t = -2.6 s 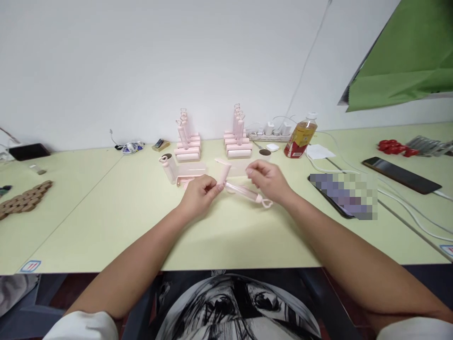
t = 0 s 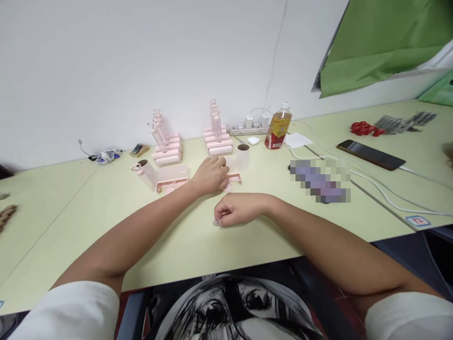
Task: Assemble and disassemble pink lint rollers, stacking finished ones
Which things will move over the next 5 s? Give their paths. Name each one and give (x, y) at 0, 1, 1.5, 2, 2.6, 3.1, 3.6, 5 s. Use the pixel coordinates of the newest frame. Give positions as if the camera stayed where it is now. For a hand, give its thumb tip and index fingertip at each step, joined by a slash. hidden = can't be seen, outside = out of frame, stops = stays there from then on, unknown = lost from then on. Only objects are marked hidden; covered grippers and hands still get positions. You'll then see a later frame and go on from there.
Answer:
pink roller head frame: (232, 179) (230, 180) (229, 178) (201, 183) stops
roller handle with heart loop: (217, 223) (217, 214) (235, 182) (231, 182) (207, 184) (213, 192) (214, 188) (218, 182)
left hand: (226, 178)/(225, 174) (226, 178)/(228, 168) (227, 180)/(224, 175) (226, 177)/(226, 173) (187, 174)/(189, 175) (220, 198)/(214, 191) (212, 189)/(204, 188) (214, 186)/(208, 185)
right hand: (219, 226)/(224, 227) (223, 213)/(226, 214) (235, 188)/(239, 189) (233, 190)/(238, 188) (218, 186)/(227, 195) (214, 191)/(228, 200) (221, 186)/(231, 196) (220, 183)/(218, 175)

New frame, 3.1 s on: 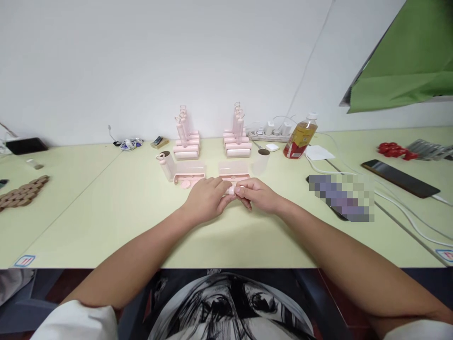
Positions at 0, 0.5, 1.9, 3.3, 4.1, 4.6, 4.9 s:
white lint paper roll: (261, 161) (261, 161) (261, 161) (261, 161) (261, 161) (265, 157) (298, 124)
roller handle with heart loop: (232, 190) (236, 185) (240, 180) (257, 166) stops
left hand: (235, 197)/(229, 190) (229, 187)/(221, 185) (233, 184)/(225, 182) (237, 209)/(235, 210) stops
right hand: (233, 189)/(244, 201) (240, 185)/(248, 197) (239, 182)/(236, 175) (263, 158)/(268, 160) (246, 176)/(246, 176) (271, 160)/(267, 155) (296, 145)/(299, 140)

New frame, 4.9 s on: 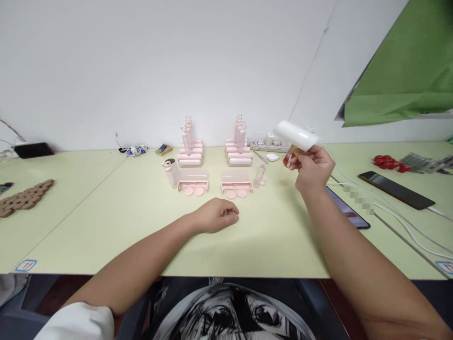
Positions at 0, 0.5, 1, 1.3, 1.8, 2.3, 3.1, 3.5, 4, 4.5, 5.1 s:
white lint paper roll: (297, 136) (219, 184) (225, 188) (226, 189) (228, 190) (234, 202) (233, 200) (231, 196) (218, 187) stops
round pink end cap: (241, 193) (241, 193) (241, 193) (242, 197) (245, 204) (242, 186) (239, 188) (238, 183) (216, 172) stops
round pink end cap: (231, 194) (231, 194) (231, 194) (231, 194) (231, 194) (231, 194) (231, 194) (231, 194) (231, 194) (235, 204) (236, 200)
left hand: (238, 217)/(238, 217) (227, 189)/(226, 186) (235, 198)/(229, 194) (236, 200)/(230, 195) (237, 202)/(230, 197) (243, 214)/(238, 206) (241, 210)/(235, 206) (239, 206)/(232, 203) (224, 184)/(211, 169) (223, 183)/(214, 174) (223, 182)/(214, 174)
right hand: (295, 156)/(298, 151) (244, 204)/(234, 205) (243, 200)/(237, 190) (242, 202)/(238, 194) (245, 209)/(244, 206) (244, 187)/(234, 182) (236, 204)/(229, 177) (241, 200)/(242, 167) (235, 202)/(226, 192) (235, 210)/(230, 204) (240, 206)/(236, 204)

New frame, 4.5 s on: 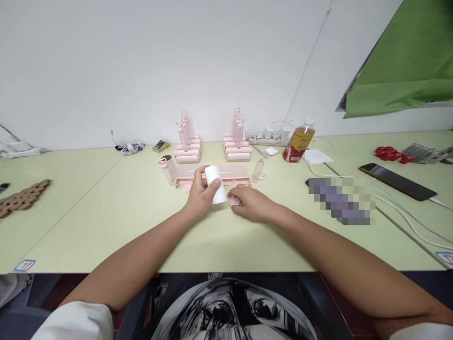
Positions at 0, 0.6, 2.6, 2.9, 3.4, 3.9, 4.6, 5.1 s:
white lint paper roll: (215, 184) (215, 184) (230, 190) (225, 185) (217, 175) (216, 176) (217, 183) (222, 189)
pink roller head frame: (236, 181) (236, 181) (236, 181) (236, 181) (233, 181) (236, 180) (239, 206) (247, 210)
round pink end cap: (211, 168) (211, 167) (228, 186) (222, 179) (214, 165) (215, 164) (217, 168) (223, 173)
left hand: (220, 179)/(211, 170) (220, 178)/(211, 170) (238, 206)/(225, 172) (235, 197)/(218, 164) (228, 188)/(209, 160) (224, 185)/(210, 161) (226, 185)/(213, 164) (229, 190)/(220, 170)

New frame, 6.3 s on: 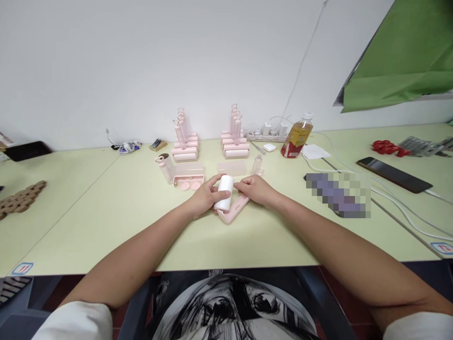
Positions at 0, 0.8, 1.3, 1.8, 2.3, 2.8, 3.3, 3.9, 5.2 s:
white lint paper roll: (224, 193) (228, 197) (223, 196) (222, 195) (223, 195) (223, 194) (222, 190) (218, 185) (207, 185)
pink roller head frame: (234, 209) (236, 208) (229, 208) (228, 207) (232, 202) (235, 200) (232, 186) (228, 180) (216, 187)
roller handle with heart loop: (256, 165) (256, 165) (256, 165) (256, 165) (256, 165) (256, 165) (256, 165) (257, 160) (235, 188)
left hand: (233, 193)/(228, 176) (232, 201)/(236, 177) (229, 207)/(233, 183) (223, 207)/(233, 186) (233, 201)/(238, 193) (231, 201)/(237, 192) (231, 197)/(236, 184) (226, 193)/(222, 172) (216, 177)/(212, 175)
right hand: (233, 184)/(245, 193) (234, 172)/(239, 192) (230, 185)/(230, 200) (228, 186)/(224, 200) (231, 191)/(227, 197) (227, 190)/(232, 196) (228, 194)/(230, 186) (243, 171)/(246, 170) (230, 194)/(226, 187)

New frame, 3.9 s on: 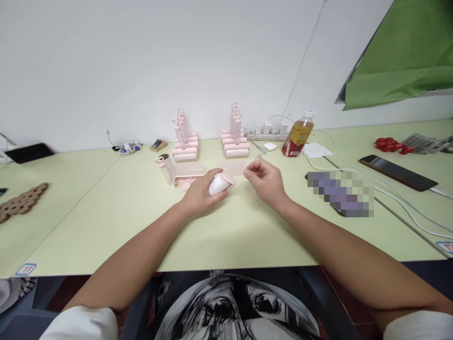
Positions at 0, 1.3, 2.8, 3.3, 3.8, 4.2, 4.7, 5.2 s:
white lint paper roll: (219, 185) (207, 185) (201, 179) (203, 182) (204, 183) (204, 184) (210, 182) (215, 186)
pink roller head frame: (229, 180) (216, 187) (210, 179) (213, 183) (214, 183) (213, 184) (220, 181) (225, 188)
roller handle with heart loop: (258, 160) (235, 188) (234, 176) (239, 181) (239, 182) (240, 183) (245, 172) (251, 196)
left hand: (227, 193)/(222, 171) (216, 177)/(213, 175) (213, 173)/(205, 167) (218, 177)/(210, 169) (219, 178)/(212, 169) (219, 179)/(212, 168) (216, 175)/(214, 170) (219, 194)/(223, 164)
right hand: (243, 171)/(247, 170) (231, 194)/(226, 187) (250, 166)/(253, 168) (249, 169)/(239, 171) (251, 170)/(243, 170) (252, 173)/(244, 170) (243, 176)/(243, 164) (239, 182)/(234, 166)

